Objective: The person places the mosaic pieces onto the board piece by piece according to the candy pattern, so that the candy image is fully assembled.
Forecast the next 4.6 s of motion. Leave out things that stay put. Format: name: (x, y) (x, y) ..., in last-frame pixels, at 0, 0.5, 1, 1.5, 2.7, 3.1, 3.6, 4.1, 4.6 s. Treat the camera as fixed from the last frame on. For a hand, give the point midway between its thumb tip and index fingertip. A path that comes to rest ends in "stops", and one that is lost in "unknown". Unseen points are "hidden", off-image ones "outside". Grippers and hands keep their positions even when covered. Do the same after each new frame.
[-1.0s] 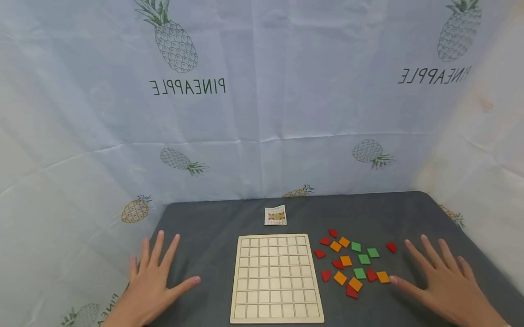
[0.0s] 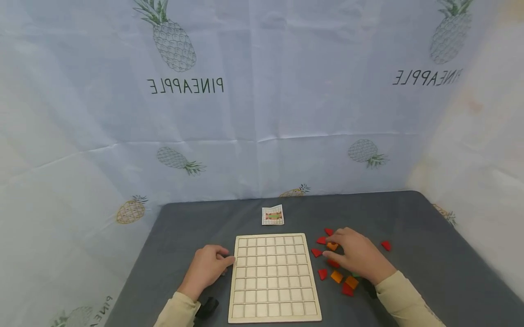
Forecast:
red quarter-circle tile: (316, 253) (316, 253) (316, 252) (316, 249) (302, 259) stops
left hand: (231, 260) (234, 267) stops
right hand: (327, 254) (319, 259) (319, 261) (319, 255) (303, 266) (303, 266) (302, 266) (322, 254) (368, 268)

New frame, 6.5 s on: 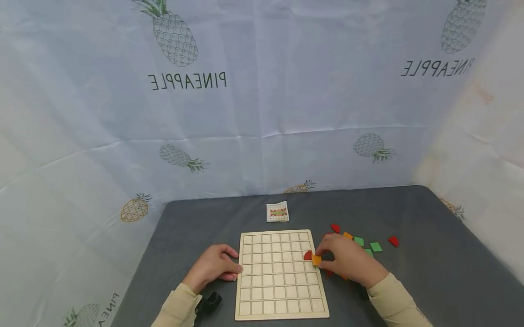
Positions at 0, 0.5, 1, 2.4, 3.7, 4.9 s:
red quarter-circle tile: hidden hidden hidden hidden (340, 258) (312, 273)
right hand: (318, 268) (313, 273) (312, 274) (331, 264) (342, 267) (315, 280)

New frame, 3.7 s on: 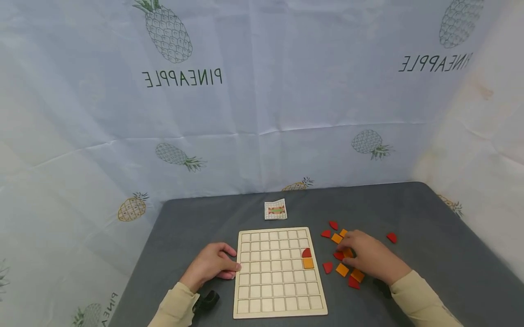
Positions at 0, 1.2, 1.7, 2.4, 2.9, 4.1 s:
red quarter-circle tile: (338, 255) (311, 270) stops
right hand: (341, 264) (314, 278) (314, 280) (315, 281) (314, 280) (336, 231)

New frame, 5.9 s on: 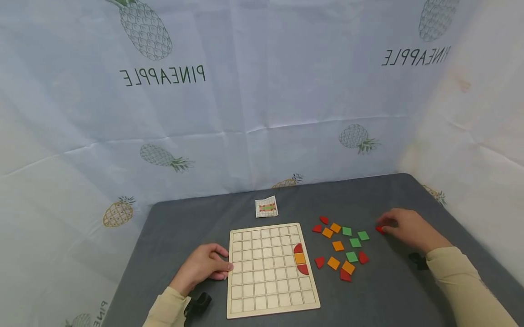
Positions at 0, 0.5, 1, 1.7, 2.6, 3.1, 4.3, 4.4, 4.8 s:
red quarter-circle tile: (380, 229) (381, 229) (376, 228) (312, 227) (287, 248) stops
right hand: (384, 232) (390, 232) (379, 233) (312, 235) (288, 255) (287, 256) (367, 242) stops

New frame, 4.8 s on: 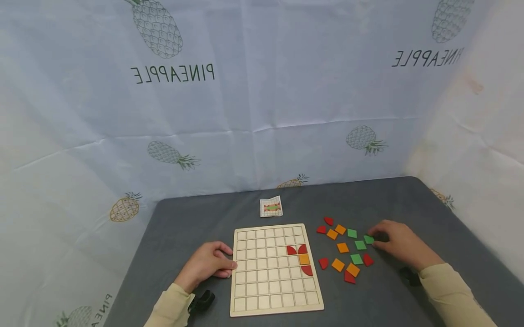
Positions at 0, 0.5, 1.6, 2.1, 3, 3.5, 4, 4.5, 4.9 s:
green square tile: (368, 240) (362, 241) (298, 256) (294, 259) stops
right hand: (373, 245) (365, 248) (300, 262) (296, 265) (296, 266) (304, 258) (342, 256) (328, 267) (322, 269)

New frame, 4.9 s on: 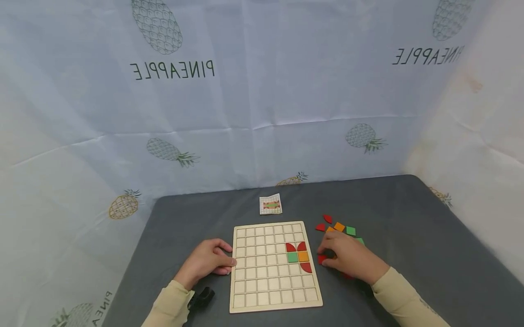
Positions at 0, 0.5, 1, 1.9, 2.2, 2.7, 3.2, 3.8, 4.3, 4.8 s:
red quarter-circle tile: (322, 259) (313, 257) (298, 266) (294, 269) stops
green square tile: (360, 241) (360, 241) (360, 241) (360, 241) (360, 241) (360, 241) (360, 241) (360, 241) (359, 242) (338, 240)
right hand: (321, 266) (311, 264) (297, 274) (294, 276) (293, 274) (295, 273) (329, 249) (361, 248) (361, 248) (340, 247)

